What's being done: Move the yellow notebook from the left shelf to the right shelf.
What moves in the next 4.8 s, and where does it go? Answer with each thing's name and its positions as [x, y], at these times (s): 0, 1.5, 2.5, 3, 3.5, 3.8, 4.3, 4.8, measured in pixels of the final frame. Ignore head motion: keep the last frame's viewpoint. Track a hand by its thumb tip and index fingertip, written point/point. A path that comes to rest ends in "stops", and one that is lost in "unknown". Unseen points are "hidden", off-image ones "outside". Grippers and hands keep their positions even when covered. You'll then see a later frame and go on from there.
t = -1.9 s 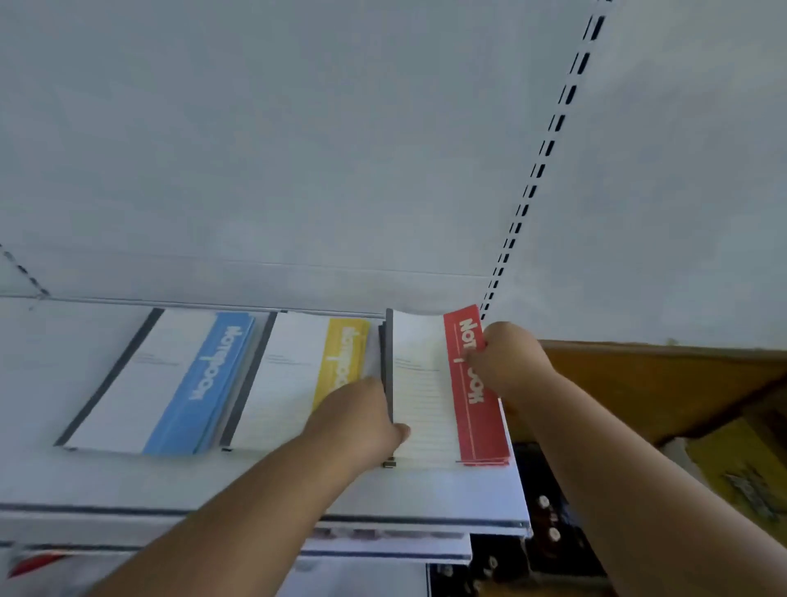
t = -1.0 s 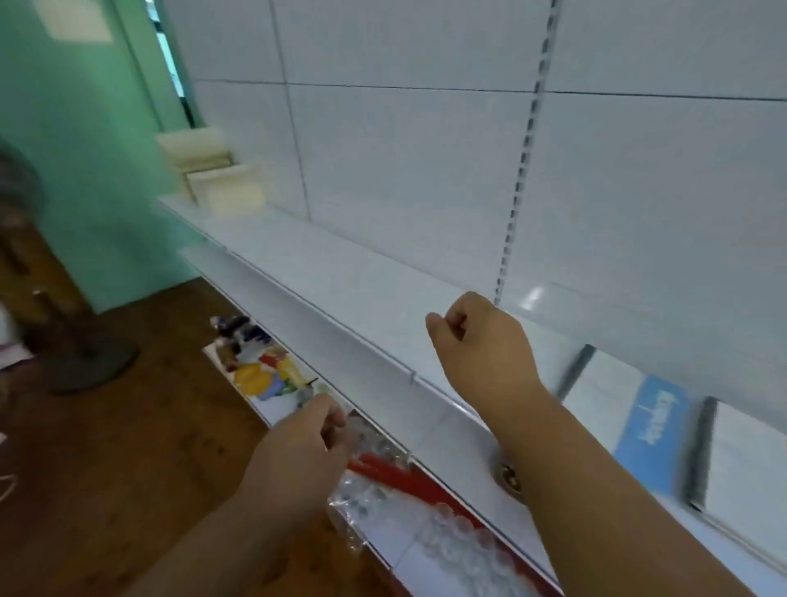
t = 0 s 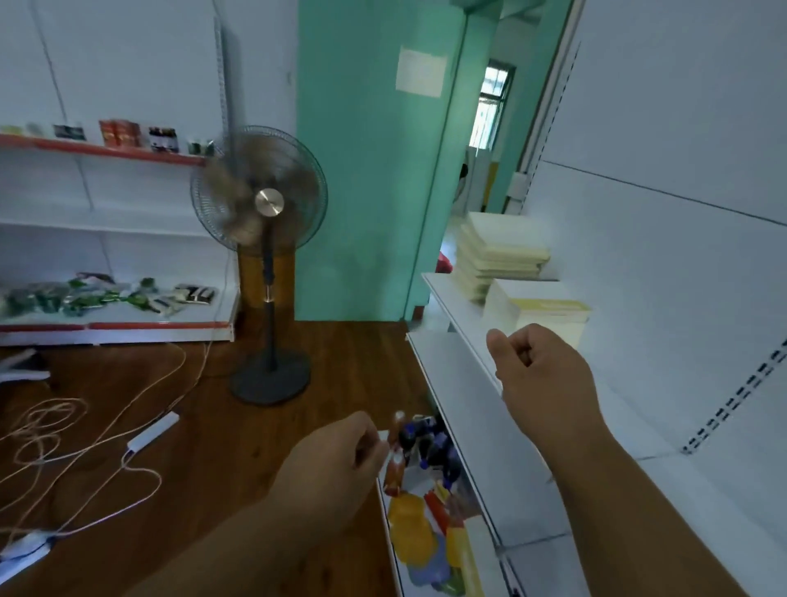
yellow-striped notebooks: [541, 297] [536, 302] [514, 263] [628, 447] hidden hidden hidden hidden
left hand: [390, 441]/[380, 456] [475, 275]/[471, 284] [484, 271]/[491, 272] [591, 412]/[579, 432] outside unknown
right hand: [493, 329]/[500, 362] [547, 317]/[545, 327] [528, 273]/[513, 283] [735, 483]/[709, 489] unknown

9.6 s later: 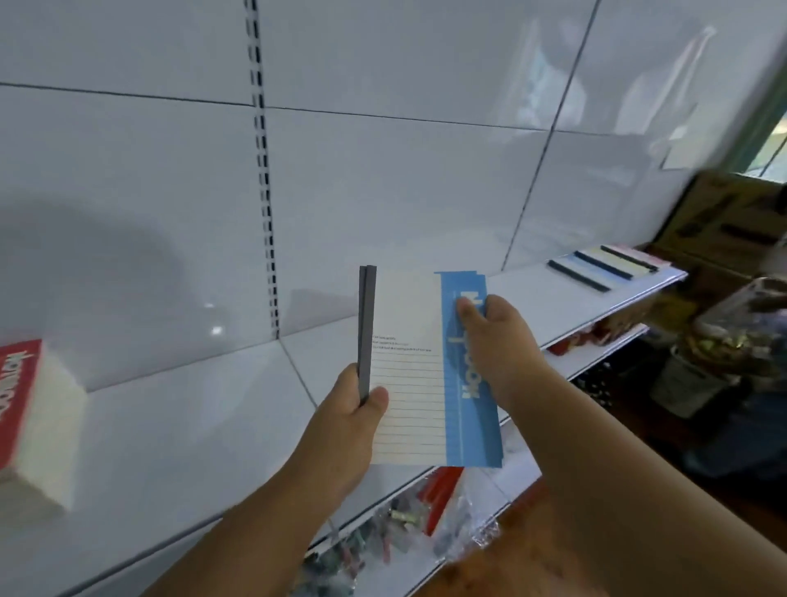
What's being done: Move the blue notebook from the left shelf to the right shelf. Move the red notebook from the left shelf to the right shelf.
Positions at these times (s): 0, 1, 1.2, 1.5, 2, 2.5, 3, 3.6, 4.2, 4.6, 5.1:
blue-striped notebooks: [428, 367] [654, 275] [629, 267] [611, 263] [595, 270] stops
red-striped notebooks: [15, 400] [15, 400] [15, 400] [15, 400] [15, 400] [15, 400] [15, 400] [15, 400] [15, 400] outside outside
left hand: [377, 382]/[389, 363] [636, 277]/[638, 279] [616, 271]/[619, 270] [605, 273]/[601, 273] [597, 275]/[587, 273] [612, 273]/[602, 270] [665, 360]/[662, 357] outside outside outside outside
right hand: [464, 295]/[468, 323] [666, 256]/[663, 260] [633, 250]/[633, 252] [607, 247]/[619, 248] [587, 254]/[584, 254] [599, 239]/[601, 240] [646, 265]/[634, 270] [378, 396]/[369, 412] outside/[41, 414] outside outside

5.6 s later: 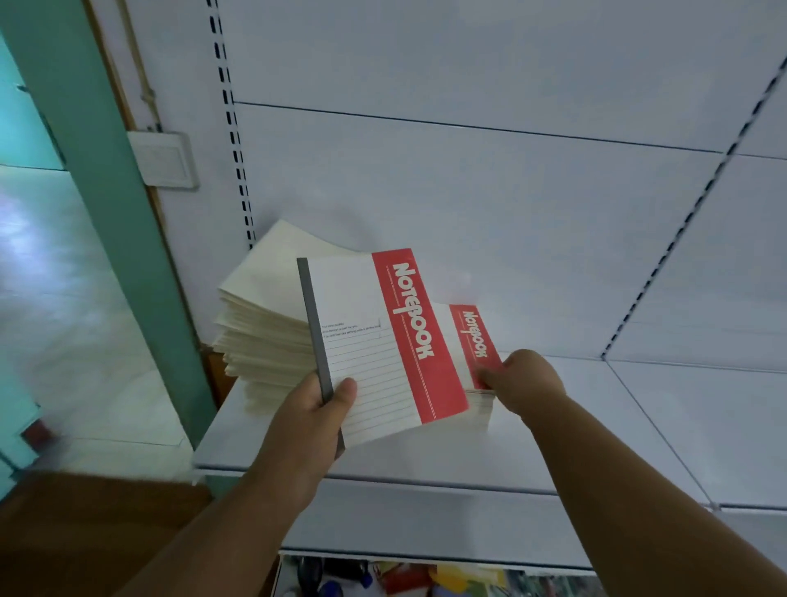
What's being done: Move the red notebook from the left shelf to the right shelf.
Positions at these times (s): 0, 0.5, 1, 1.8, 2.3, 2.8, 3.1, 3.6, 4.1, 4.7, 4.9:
red-striped notebooks: [381, 345] [460, 346] [701, 408] outside outside outside outside outside outside stops
left hand: [350, 374]/[356, 368] [414, 369]/[420, 369] [641, 396]/[653, 418] outside outside outside outside outside outside outside outside
right hand: [474, 368]/[495, 384] [541, 329]/[504, 358] outside/[752, 377] outside outside outside outside outside outside outside outside

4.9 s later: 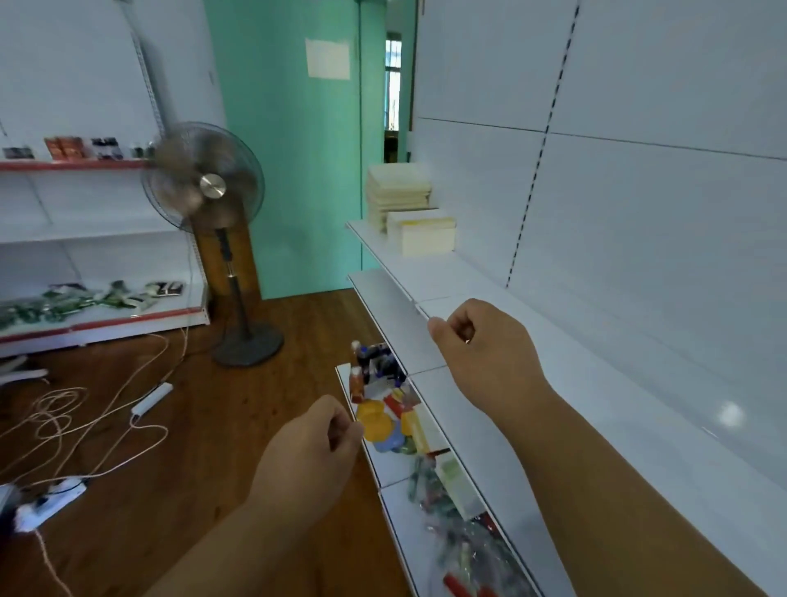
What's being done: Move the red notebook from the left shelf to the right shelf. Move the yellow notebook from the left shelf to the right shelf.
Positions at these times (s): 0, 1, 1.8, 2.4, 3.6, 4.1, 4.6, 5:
yellow-striped notebooks: [421, 218] [421, 218] [406, 208] [395, 200] [489, 309] outside hidden hidden
left hand: [363, 423]/[351, 438] [355, 227]/[350, 232] [368, 200]/[371, 208] [364, 202]/[370, 200] [466, 307]/[461, 317] outside unknown
right hand: [433, 317]/[452, 343] [390, 198]/[395, 210] [403, 205]/[396, 209] [408, 225]/[404, 222] [512, 295]/[512, 295] unknown

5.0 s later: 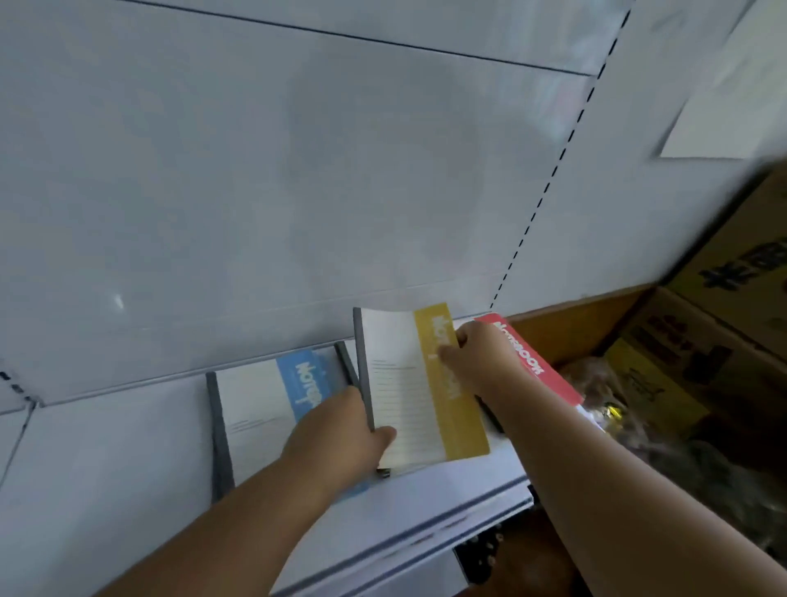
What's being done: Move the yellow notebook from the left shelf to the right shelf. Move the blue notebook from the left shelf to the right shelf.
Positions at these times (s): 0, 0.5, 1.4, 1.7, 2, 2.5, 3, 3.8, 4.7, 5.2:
right hand: [447, 350]/[455, 361] [425, 352]/[435, 339] unknown

